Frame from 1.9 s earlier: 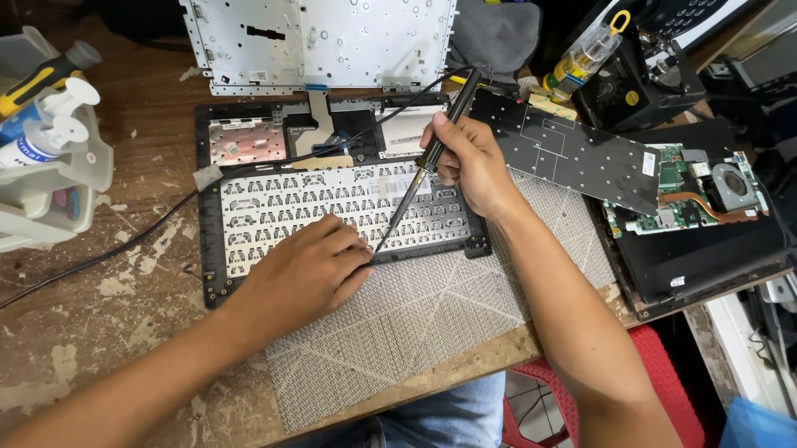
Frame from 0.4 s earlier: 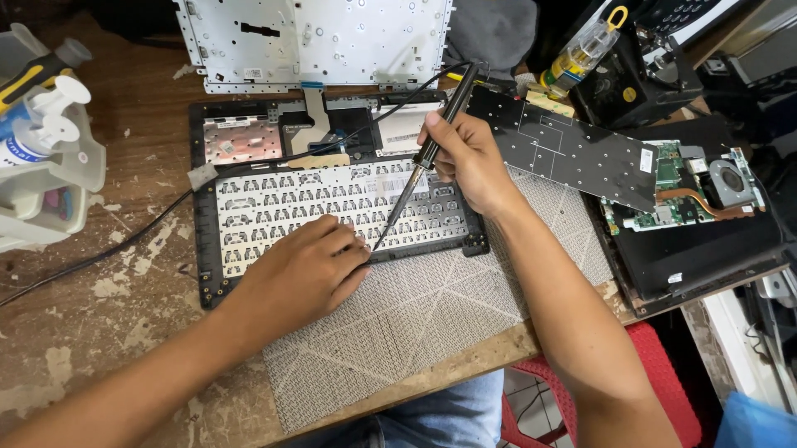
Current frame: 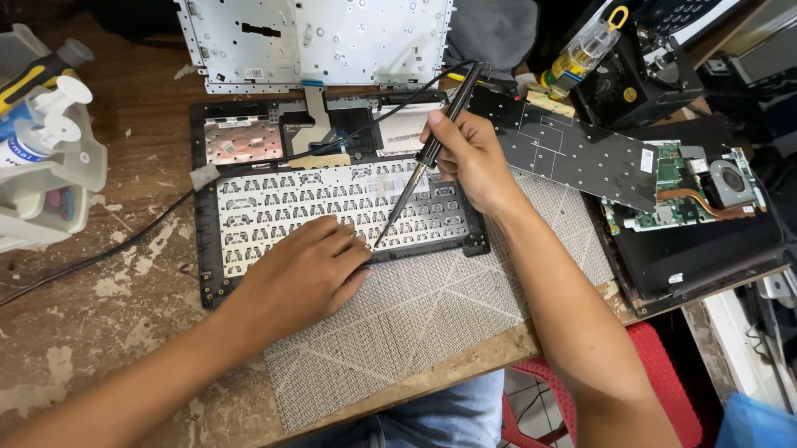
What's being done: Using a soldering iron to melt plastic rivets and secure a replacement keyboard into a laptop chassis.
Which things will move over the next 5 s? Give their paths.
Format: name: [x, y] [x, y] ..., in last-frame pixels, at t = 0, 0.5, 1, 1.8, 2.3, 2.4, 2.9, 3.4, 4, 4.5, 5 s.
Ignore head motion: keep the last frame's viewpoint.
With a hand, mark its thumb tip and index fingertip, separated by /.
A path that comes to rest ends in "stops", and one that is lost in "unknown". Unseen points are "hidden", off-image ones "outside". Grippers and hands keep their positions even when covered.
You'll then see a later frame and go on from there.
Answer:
black corded soldering iron: [430, 152] [443, 144] [460, 138] [458, 139] [457, 139] [457, 139] [458, 138] [459, 136] [458, 139] stops
left hand: [364, 275]/[361, 261] [361, 274]/[359, 264] [362, 278]/[359, 264] [405, 293]/[411, 251] [409, 287]/[425, 246] [407, 288]/[426, 246] [408, 289]/[426, 249] [408, 288]/[430, 247] [418, 293]/[427, 247] [414, 295]/[422, 250] [412, 294]/[418, 256]
right hand: [436, 115]/[423, 140] [453, 103]/[435, 134] [468, 91]/[449, 123] [461, 94]/[453, 129] [459, 94]/[448, 129] [460, 92]/[448, 127] [460, 90]/[449, 128] [461, 92]/[452, 127] [461, 91]/[451, 129] stops

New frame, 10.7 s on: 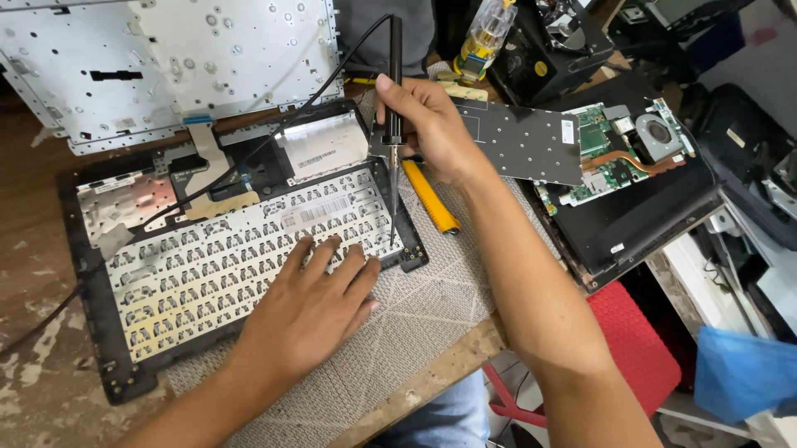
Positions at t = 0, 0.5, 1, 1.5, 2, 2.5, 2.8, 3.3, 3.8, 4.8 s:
black corded soldering iron: [394, 134] [409, 121] [414, 114] [398, 133] [401, 128] [396, 128] stops
black laptop chassis with silver keyboard: [245, 224] [236, 229] [230, 239] stops
left hand: [368, 308]/[372, 263] [353, 296]/[348, 276] [388, 297]/[379, 256] [394, 290]/[393, 254] stops
right hand: [380, 82]/[383, 120] [397, 69]/[394, 111] [408, 61]/[403, 107] [384, 85]/[385, 126] stops

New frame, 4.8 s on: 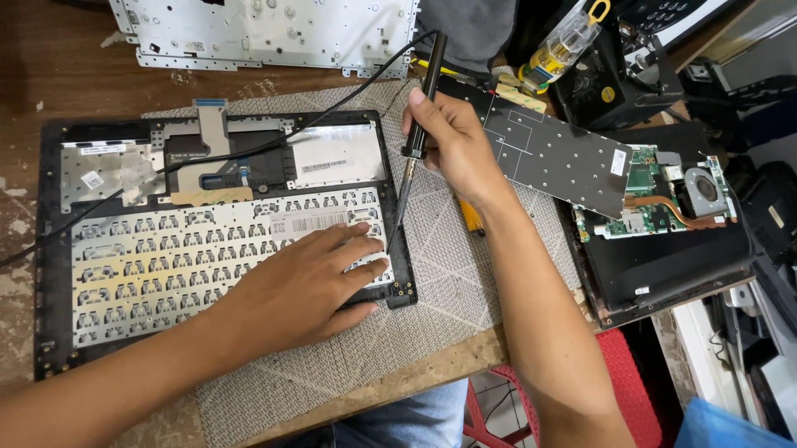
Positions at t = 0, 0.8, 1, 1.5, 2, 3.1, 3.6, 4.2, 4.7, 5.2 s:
black corded soldering iron: [415, 146] [414, 145] [415, 145] [416, 144] [420, 143] [417, 145] [431, 139] [432, 138] stops
left hand: [377, 310]/[382, 271] [374, 310]/[381, 269] [373, 310]/[381, 271] [376, 311]/[382, 270] [375, 312]/[383, 271] [376, 311]/[383, 270] [377, 313]/[382, 266] [386, 309]/[385, 258] [381, 315]/[392, 261] [374, 310]/[369, 227]
right hand: [416, 95]/[407, 134] [412, 95]/[407, 133] [414, 96]/[406, 133] [415, 97]/[408, 132] [420, 89]/[412, 132] [416, 97]/[408, 134] [435, 86]/[422, 126] [438, 85]/[426, 124] [443, 83]/[431, 125] [449, 78]/[431, 122]

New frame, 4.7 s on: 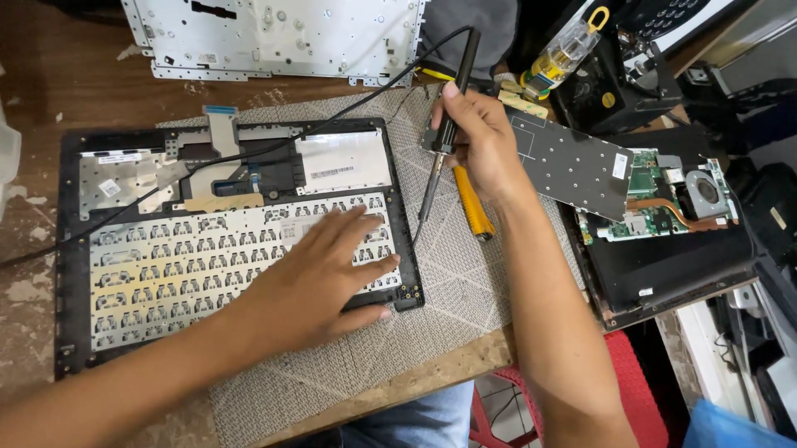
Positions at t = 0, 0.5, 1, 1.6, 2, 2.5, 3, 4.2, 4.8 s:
black corded soldering iron: [445, 139] [442, 140] [423, 139] [414, 142] stops
left hand: [387, 317]/[397, 264] [380, 312]/[375, 230] [363, 325]/[358, 260] [352, 326]/[355, 271] stops
right hand: [448, 89]/[436, 129] [454, 84]/[436, 126] [435, 90]/[420, 125] [426, 94]/[411, 130] [423, 94]/[409, 130] stops

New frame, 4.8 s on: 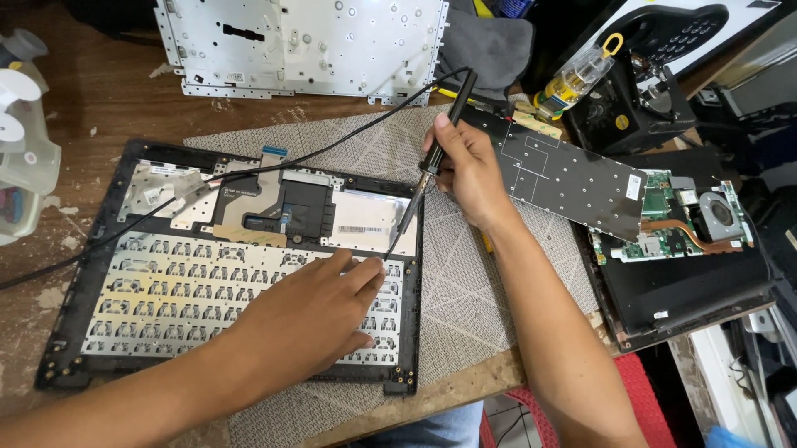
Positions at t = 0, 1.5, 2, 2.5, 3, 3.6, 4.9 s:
black corded soldering iron: [432, 162] [451, 158] [445, 160] stops
left hand: [369, 345]/[372, 282] [369, 344]/[387, 279] [372, 342]/[396, 273] stops
right hand: [441, 117]/[428, 150] [460, 110]/[445, 146] [452, 113]/[439, 151] stops

